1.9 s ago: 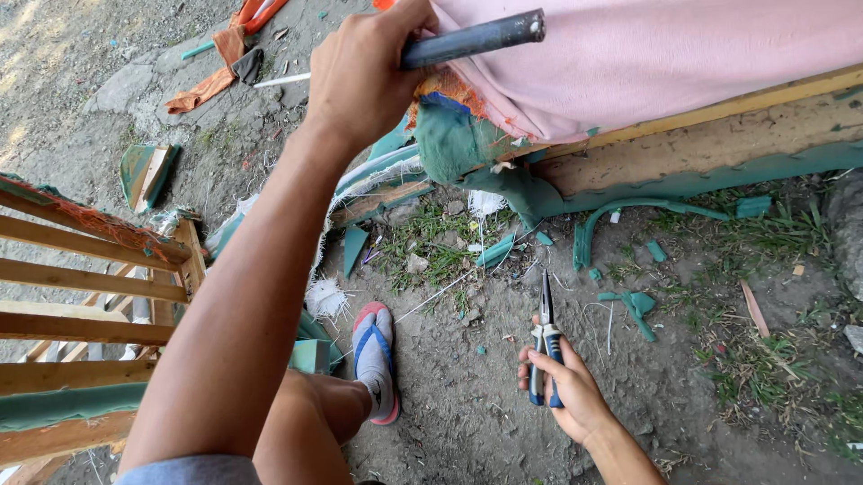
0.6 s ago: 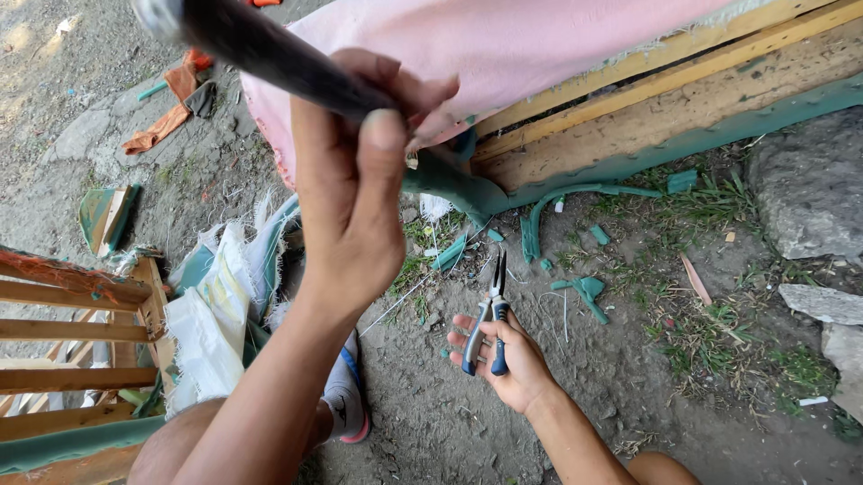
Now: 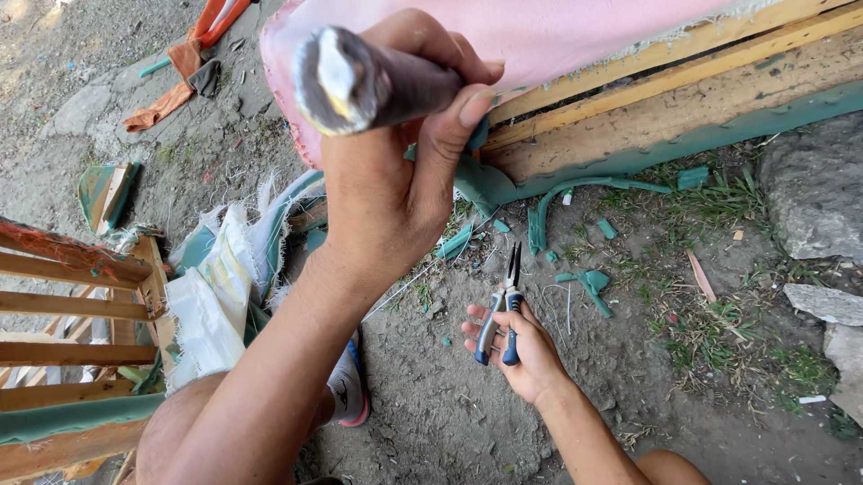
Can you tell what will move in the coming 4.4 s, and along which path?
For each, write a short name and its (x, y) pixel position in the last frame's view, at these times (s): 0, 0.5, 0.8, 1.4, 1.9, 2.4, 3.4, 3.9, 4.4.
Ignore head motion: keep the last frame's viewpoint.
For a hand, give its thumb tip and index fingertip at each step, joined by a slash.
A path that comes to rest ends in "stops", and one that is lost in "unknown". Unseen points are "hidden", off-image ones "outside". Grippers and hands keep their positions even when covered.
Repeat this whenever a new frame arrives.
screwdriver with dark metal handle: (398, 84) (454, 194) (492, 151) (481, 95) (473, 48) outside (505, 85) (582, 136) (588, 84)
needle-nose pliers with blue and gray handles: (507, 303) (535, 283) (667, 310) (517, 99) hidden (741, 156) (726, 378) hidden hidden
left hand: (483, 103)/(451, 103) (516, 135)/(491, 104) (500, 143)/(500, 82) (486, 116)/(484, 69) (481, 89)/(469, 58) outside (527, 93)/(501, 45) (555, 131)/(576, 72) (569, 101)/(575, 29)
right hand: (501, 318)/(498, 292) (518, 337)/(560, 260) (620, 325)/(701, 233) unknown

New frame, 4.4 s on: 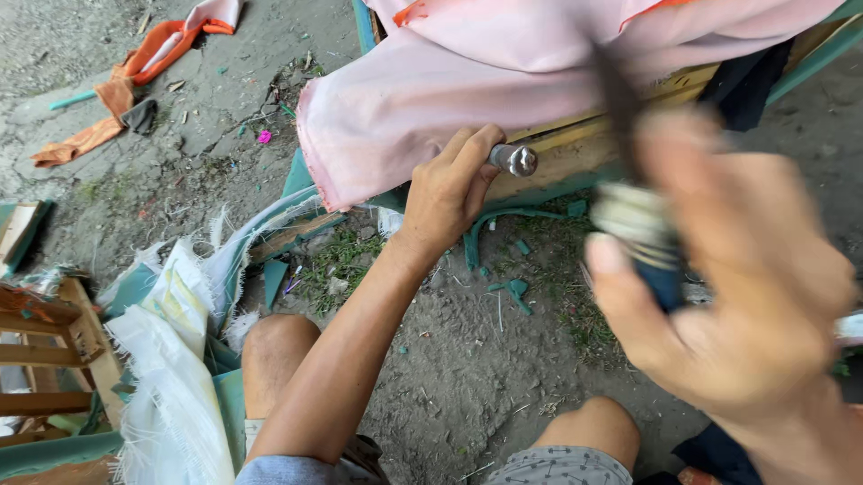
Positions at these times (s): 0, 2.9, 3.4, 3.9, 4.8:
screwdriver with dark metal handle: (504, 158) hidden (509, 64) (499, 53) (486, 37)
needle-nose pliers with blue and gray handles: (634, 205) (667, 248) (541, 76) (585, 111) (659, 171)
right hand: (554, 205)/(570, 88) (652, 268)/(688, 206) (554, 104)/(566, 62) (549, 104)/(560, 65) (655, 240)/(701, 156)

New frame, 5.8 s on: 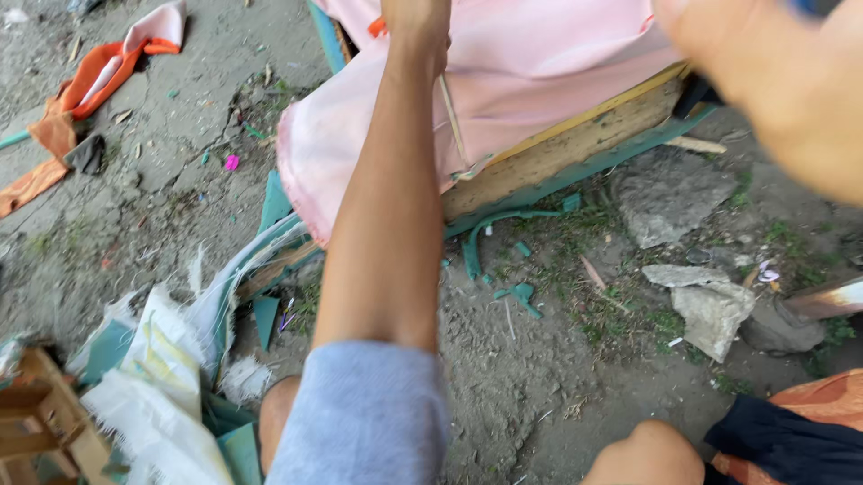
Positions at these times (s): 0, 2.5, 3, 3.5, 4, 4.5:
screwdriver with dark metal handle: (444, 89) (424, 94) (507, 315) (374, 250) (443, 171) (549, 198)
needle-nose pliers with blue and gray handles: hidden (634, 323) (638, 405) (590, 406) (562, 414) (598, 375)
left hand: outside (413, 1)/(410, 29) (560, 307)/(519, 313) (421, 176)/(414, 226) (494, 111)/(484, 158) (601, 155)/(552, 175)
right hand: (659, 71)/(674, 45) (633, 356)/(625, 302) (645, 423)/(625, 387) (581, 434)/(573, 391) (554, 441)/(551, 398) (589, 419)/(602, 354)

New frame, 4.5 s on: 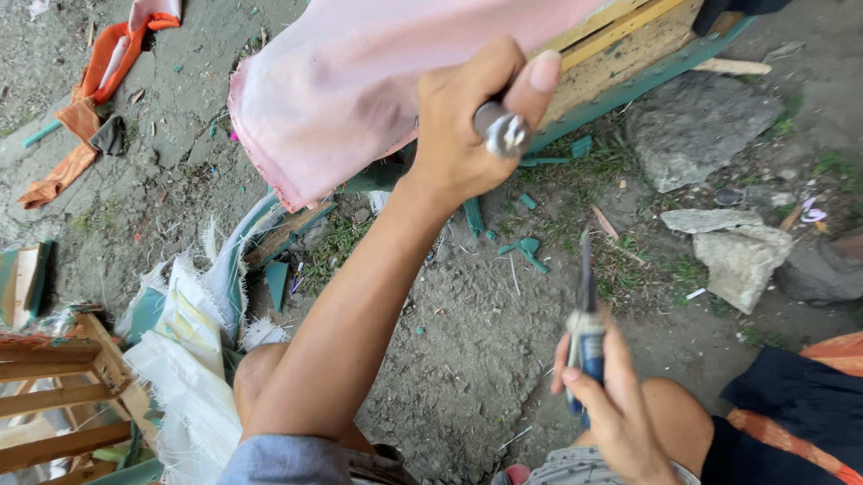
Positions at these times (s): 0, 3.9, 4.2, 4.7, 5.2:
screwdriver with dark metal handle: (496, 125) hidden outside (475, 9) (586, 153)
needle-nose pliers with blue and gray handles: (587, 326) (698, 125) (648, 288) (641, 325) (691, 343)
right hand: (575, 371)/(593, 304) (664, 197)/(730, 79) (630, 324)/(663, 264) (624, 365)/(652, 311) (643, 346)/(704, 307)

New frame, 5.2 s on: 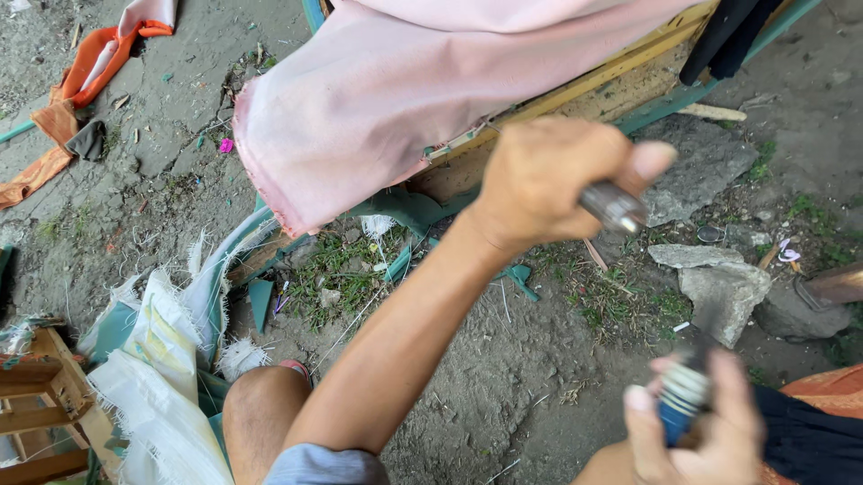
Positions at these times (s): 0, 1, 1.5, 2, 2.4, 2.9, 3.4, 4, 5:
screwdriver with dark metal handle: (599, 201) hidden hidden hidden (402, 63) (470, 103) (590, 239) (610, 250) (607, 245)
needle-nose pliers with blue and gray handles: (688, 384) (639, 311) (662, 283) (649, 348) (656, 328) (646, 345) (716, 391) (700, 359) (785, 458)
right hand: (641, 385)/(699, 348) (643, 399)/(666, 346) (649, 375)/(683, 327) (615, 382)/(670, 328) (616, 365)/(675, 304) (607, 381)/(664, 320) (634, 382)/(718, 352) (628, 372)/(704, 327) (663, 387)/(741, 365)

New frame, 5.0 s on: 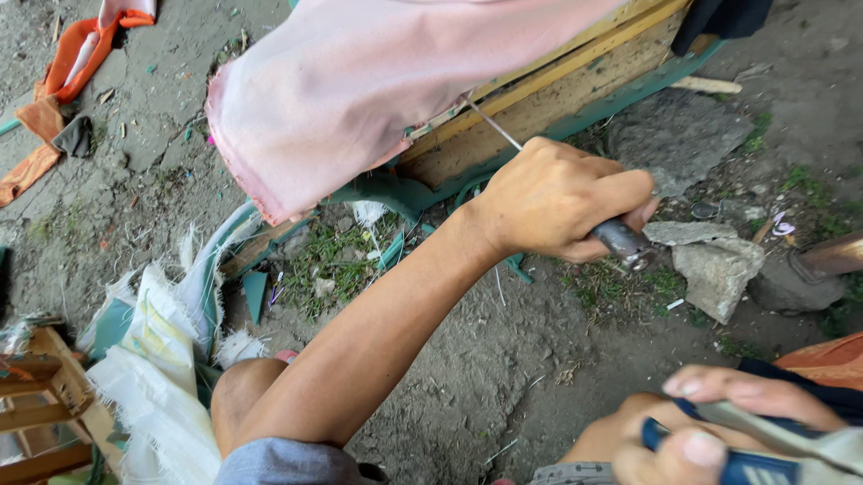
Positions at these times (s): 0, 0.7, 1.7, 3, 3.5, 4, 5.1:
screwdriver with dark metal handle: (601, 226) (598, 201) outside outside outside (579, 83) (656, 221)
needle-nose pliers with blue and gray handles: (796, 451) (671, 288) outside (690, 199) (665, 375) (652, 385) (648, 373)
left hand: (633, 219)/(629, 207) (633, 185)/(621, 182) outside outside outside/(491, 27) (639, 72)/(615, 73) (690, 213)/(696, 194)
right hand: (663, 377)/(747, 351) (629, 312)/(704, 295) (810, 281)/(847, 278) (646, 238)/(708, 156) (645, 405)/(674, 361) (631, 416)/(664, 372) (623, 403)/(662, 355)

